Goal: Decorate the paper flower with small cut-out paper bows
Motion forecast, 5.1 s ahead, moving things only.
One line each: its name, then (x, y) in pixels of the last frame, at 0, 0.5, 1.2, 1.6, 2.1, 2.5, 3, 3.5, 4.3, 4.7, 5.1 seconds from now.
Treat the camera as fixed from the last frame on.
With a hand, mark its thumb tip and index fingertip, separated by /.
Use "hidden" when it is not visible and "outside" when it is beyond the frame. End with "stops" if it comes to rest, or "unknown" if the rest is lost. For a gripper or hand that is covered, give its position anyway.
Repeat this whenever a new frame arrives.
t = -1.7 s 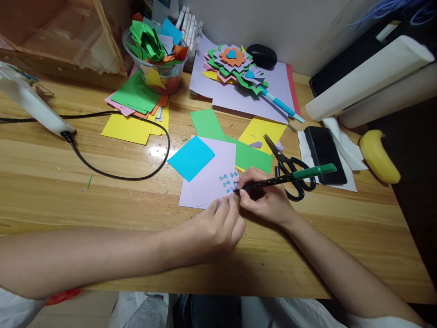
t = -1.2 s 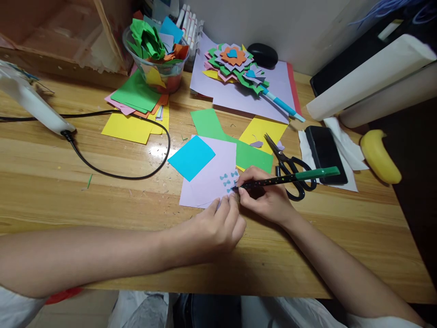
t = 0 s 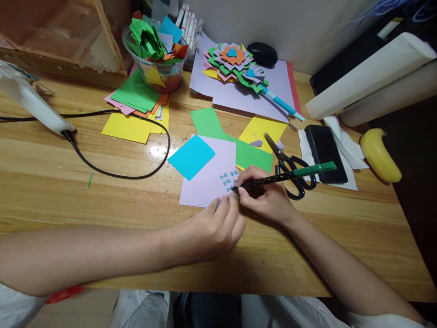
black marker with green ends: (284, 177) (284, 177) (315, 169) (302, 177) (298, 209) (268, 161) (221, 121) stops
small lilac paper with drawn bows: (223, 179) (223, 179) (226, 176) (227, 180) (228, 176) (228, 176) (230, 175) (236, 174) (263, 168) (268, 139) (267, 140)
black scissors: (287, 165) (287, 165) (287, 165) (287, 165) (287, 165) (287, 165) (287, 165) (287, 165) (323, 159) (321, 159) (315, 164)
left hand: (235, 226)/(233, 211) (234, 227)/(233, 211) (235, 200)/(227, 195) (228, 181)/(223, 180) (227, 193)/(220, 203) (223, 171)/(219, 173) (226, 181)/(219, 171) (239, 177)/(227, 177) (268, 176)/(259, 168) (273, 121)/(252, 106) (292, 159)/(274, 155)
right hand: (241, 190)/(241, 190) (241, 190)/(240, 190) (259, 168)/(259, 165) (253, 178)/(249, 175) (244, 204)/(243, 199) (263, 168)/(267, 152) (313, 150)/(339, 141) (311, 155)/(321, 152) (291, 158)/(287, 162) (294, 156)/(291, 158) (295, 158)/(286, 162)

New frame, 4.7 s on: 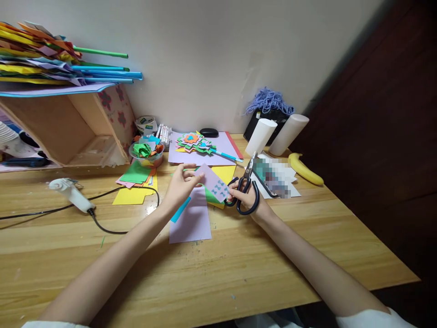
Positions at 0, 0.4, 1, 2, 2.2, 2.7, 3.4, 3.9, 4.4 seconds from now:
small lilac paper with drawn bows: (214, 183) (213, 184) (198, 166) (199, 171) (199, 172) (198, 172) (201, 186) (198, 182) (199, 168)
black scissors: (244, 187) (241, 191) (224, 208) stops
left hand: (207, 176)/(200, 169) (223, 192)/(220, 191) (213, 178)/(208, 172) (217, 182)/(212, 178) (217, 182)/(212, 178) (213, 179)/(213, 181) (217, 185)/(216, 186) (216, 183)/(214, 182) (211, 178)/(210, 180)
right hand: (227, 189)/(232, 190) (226, 190)/(229, 193) (230, 205)/(213, 216) (238, 207)/(217, 217) (238, 208)/(218, 217) (235, 210)/(216, 215) (235, 209)/(218, 212) (232, 208)/(218, 212) (231, 212)/(219, 214)

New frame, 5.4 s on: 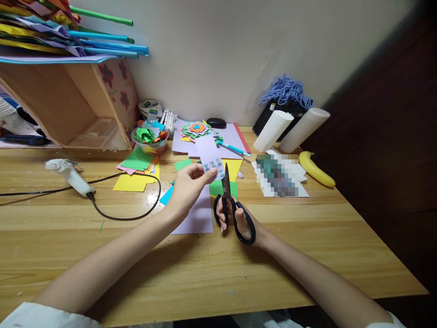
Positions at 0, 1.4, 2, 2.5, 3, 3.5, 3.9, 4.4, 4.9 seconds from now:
left hand: (219, 170)/(211, 177) (215, 165)/(212, 170) (215, 163)/(211, 169) (215, 163)/(211, 167) (215, 163)/(211, 168) (217, 164)/(212, 168) (216, 164)/(212, 171) (219, 170)/(214, 175) (220, 172)/(215, 175)
right hand: (242, 212)/(221, 212) (236, 215)/(221, 215) (234, 218)/(222, 215) (233, 219)/(220, 217) (234, 219)/(221, 217) (237, 218)/(221, 216) (243, 212)/(222, 212) (249, 210)/(224, 210) (243, 207)/(223, 208)

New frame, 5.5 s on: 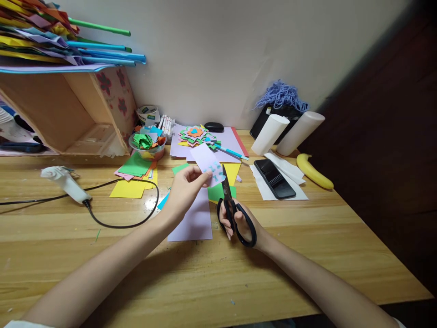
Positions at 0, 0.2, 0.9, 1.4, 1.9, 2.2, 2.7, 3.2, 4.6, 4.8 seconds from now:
small lilac paper with drawn bows: (208, 164) (209, 161) (213, 165) (217, 167) (211, 164) (211, 165) (215, 169) (217, 177) (214, 166) (214, 166)
black scissors: (231, 206) (229, 208) (226, 212) (225, 214) (228, 211) (228, 210) (225, 214) (223, 216) (229, 208) (229, 208)
right hand: (238, 214)/(223, 214) (236, 217)/(223, 216) (236, 227)/(222, 223) (236, 229)/(222, 225) (242, 221)/(223, 222) (241, 221)/(223, 221) (238, 225)/(222, 224) (236, 227)/(222, 228) (246, 216)/(224, 219) (243, 217)/(224, 219)

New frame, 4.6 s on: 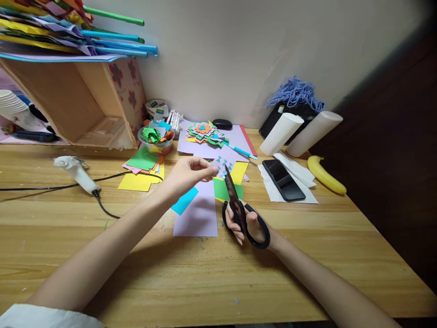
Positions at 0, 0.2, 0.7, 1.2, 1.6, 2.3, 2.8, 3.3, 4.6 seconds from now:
small lilac paper with drawn bows: (225, 162) (224, 162) (230, 174) (230, 188) (215, 195) (218, 181) (215, 184) (217, 182) (206, 193)
black scissors: (238, 207) (237, 207) (234, 212) (231, 214) (230, 217) (235, 208) (235, 209) (236, 209) (231, 218)
left hand: (224, 171)/(214, 174) (221, 170)/(213, 173) (218, 164)/(213, 172) (222, 167)/(215, 173) (223, 175)/(216, 179) (218, 170)/(213, 180) (217, 169)/(213, 177) (219, 171)/(215, 179) (224, 180)/(219, 182)
right hand: (255, 215)/(231, 217) (253, 216)/(231, 217) (247, 221)/(230, 222) (241, 228)/(229, 225) (246, 228)/(230, 229) (252, 214)/(231, 221) (249, 216)/(231, 221) (257, 219)/(231, 222) (242, 229)/(228, 229)

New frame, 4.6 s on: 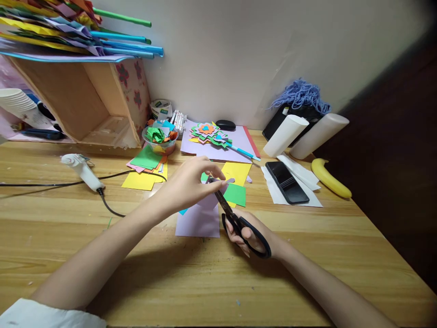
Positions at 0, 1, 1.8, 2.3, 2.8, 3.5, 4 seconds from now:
small lilac paper with drawn bows: (210, 193) (230, 171) (225, 176) (225, 184) (235, 177) (236, 187) (237, 187)
black scissors: (234, 219) (239, 214) (237, 215) (235, 216) (239, 210) stops
left hand: (228, 181)/(223, 182) (219, 167)/(216, 175) (219, 169)/(216, 175) (222, 172)/(217, 178) (226, 171)/(218, 182) (226, 179)/(221, 184) (226, 178)/(222, 184)
right hand: (246, 231)/(230, 230) (259, 225)/(233, 229) (255, 226)/(234, 228) (253, 229)/(234, 229) (257, 220)/(235, 222) (261, 222)/(231, 224) (254, 222)/(232, 223)

